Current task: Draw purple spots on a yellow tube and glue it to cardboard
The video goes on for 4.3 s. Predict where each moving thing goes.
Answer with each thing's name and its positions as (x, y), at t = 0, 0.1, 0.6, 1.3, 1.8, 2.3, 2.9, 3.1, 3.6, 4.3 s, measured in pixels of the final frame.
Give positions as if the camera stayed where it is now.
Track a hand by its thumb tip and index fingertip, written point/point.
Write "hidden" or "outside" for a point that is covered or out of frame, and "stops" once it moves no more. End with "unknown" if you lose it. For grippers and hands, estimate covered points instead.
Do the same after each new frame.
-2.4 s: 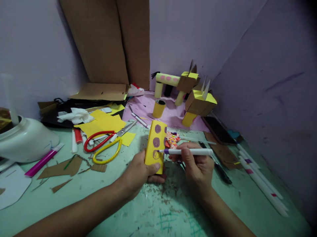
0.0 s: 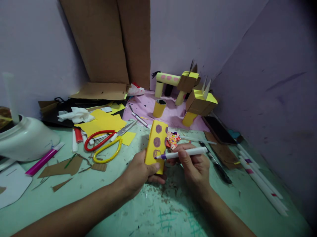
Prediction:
white marker with purple tip: (181, 154) (182, 152) (182, 154) (183, 152) (183, 152) (185, 151) (183, 152) (185, 150) (188, 149) (187, 153)
right hand: (179, 149)/(174, 153) (180, 149)/(174, 152) (181, 149)/(175, 153) (181, 148)/(175, 151) (181, 149)/(175, 151) (183, 147)/(177, 151) (181, 148)/(176, 152) (181, 147)/(176, 152) (186, 146)/(182, 142) (181, 150)/(179, 149)

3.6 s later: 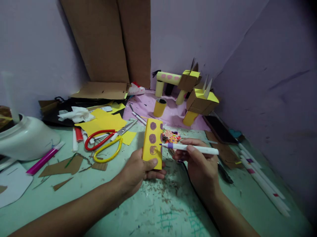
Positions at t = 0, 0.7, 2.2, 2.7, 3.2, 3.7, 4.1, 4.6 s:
white marker with purple tip: (189, 148) (188, 153) (186, 158) stops
right hand: (187, 145)/(182, 142) (182, 149)/(180, 148) (177, 154)/(175, 154) stops

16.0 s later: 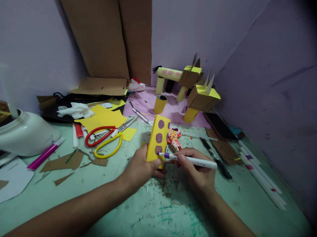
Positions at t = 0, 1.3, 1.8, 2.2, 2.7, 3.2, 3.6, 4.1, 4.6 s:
white marker with purple tip: (187, 159) (188, 160) (187, 160) (188, 157) (187, 157) (192, 155) (190, 156) (188, 159) (188, 160)
right hand: (177, 155)/(174, 159) (177, 155)/(174, 159) (177, 155)/(173, 158) (179, 153)/(176, 154) (179, 153)/(175, 154) (185, 150)/(181, 151) (181, 152)/(177, 153) (180, 153)/(176, 156) (179, 155)/(175, 157)

